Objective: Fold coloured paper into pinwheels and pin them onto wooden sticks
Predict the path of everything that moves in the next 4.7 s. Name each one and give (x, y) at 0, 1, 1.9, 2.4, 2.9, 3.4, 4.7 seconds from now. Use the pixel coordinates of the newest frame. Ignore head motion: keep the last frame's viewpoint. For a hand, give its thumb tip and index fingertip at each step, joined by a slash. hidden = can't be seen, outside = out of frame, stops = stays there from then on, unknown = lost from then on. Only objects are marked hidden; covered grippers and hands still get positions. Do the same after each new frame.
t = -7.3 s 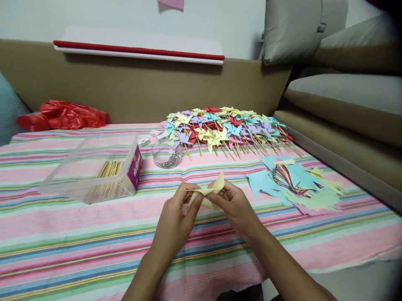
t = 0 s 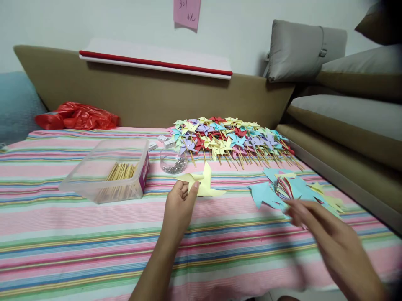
yellow paper pinwheel: (201, 183) (210, 192) (212, 190) (213, 187) (209, 190) (217, 191) (225, 204)
wooden stick: hidden hidden hidden hidden hidden (156, 137) (204, 210)
left hand: (201, 181)/(199, 179) (213, 191)/(211, 191) (208, 201)/(208, 194) (132, 154)/(126, 158) (139, 164)/(135, 167) (158, 150)/(154, 157) (202, 216)/(206, 217)
right hand: (276, 199)/(267, 193) (209, 193)/(206, 189) (213, 190)/(208, 182) (215, 188)/(210, 181) (210, 192)/(209, 189) (217, 192)/(217, 189) (227, 202)/(228, 200)

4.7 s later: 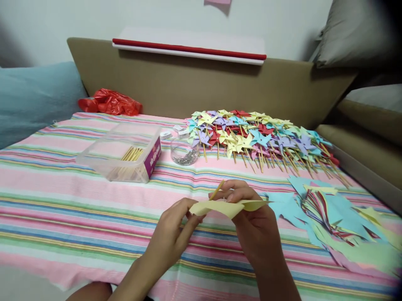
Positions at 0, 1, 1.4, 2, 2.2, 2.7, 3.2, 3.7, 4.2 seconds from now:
yellow paper pinwheel: (225, 207) (232, 206) (232, 205) (230, 208) (230, 209) (231, 204) (224, 191) (204, 164) (211, 151)
wooden stick: (202, 207) (208, 211) (209, 211) (206, 211) (206, 212) (207, 211) (197, 209) (196, 193) (216, 185)
left hand: (199, 213)/(204, 216) (202, 215)/(205, 229) (202, 216)/(204, 230) (199, 216)/(202, 228) (200, 216)/(204, 227) (199, 216)/(203, 224) (193, 211)/(199, 216) (199, 198)/(199, 206) (205, 192)/(207, 189)
right hand: (229, 206)/(230, 204) (231, 205)/(233, 202) (231, 203)/(233, 202) (231, 205)/(232, 204) (231, 205)/(232, 204) (232, 201)/(233, 199) (226, 191)/(223, 187) (230, 179)/(224, 176) (220, 190)/(216, 195)

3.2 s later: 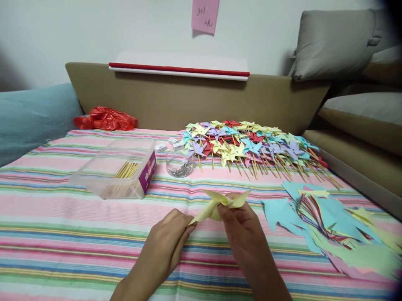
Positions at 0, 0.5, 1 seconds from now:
yellow paper pinwheel: (219, 203) (198, 177) (205, 164)
wooden stick: (194, 224) (193, 207) (212, 197)
left hand: (190, 226)/(197, 232) (195, 213)/(196, 220) (201, 206)/(203, 202)
right hand: (220, 204)/(218, 200) (224, 192)/(219, 188) (215, 203)/(213, 208)

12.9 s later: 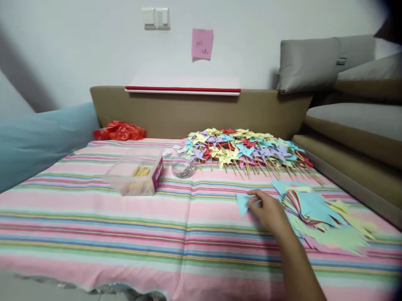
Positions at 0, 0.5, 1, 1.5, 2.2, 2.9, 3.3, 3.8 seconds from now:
light blue paper square: (247, 203) (244, 195) (228, 186) (203, 185) (203, 185) (201, 184) (204, 187) (206, 192)
right hand: (251, 204)/(247, 197) (244, 197)/(246, 201) (234, 179)/(232, 181) (207, 199)/(206, 192) (208, 193)/(210, 193) (206, 191)/(211, 191) (207, 192)/(208, 188) (206, 195)/(206, 193)

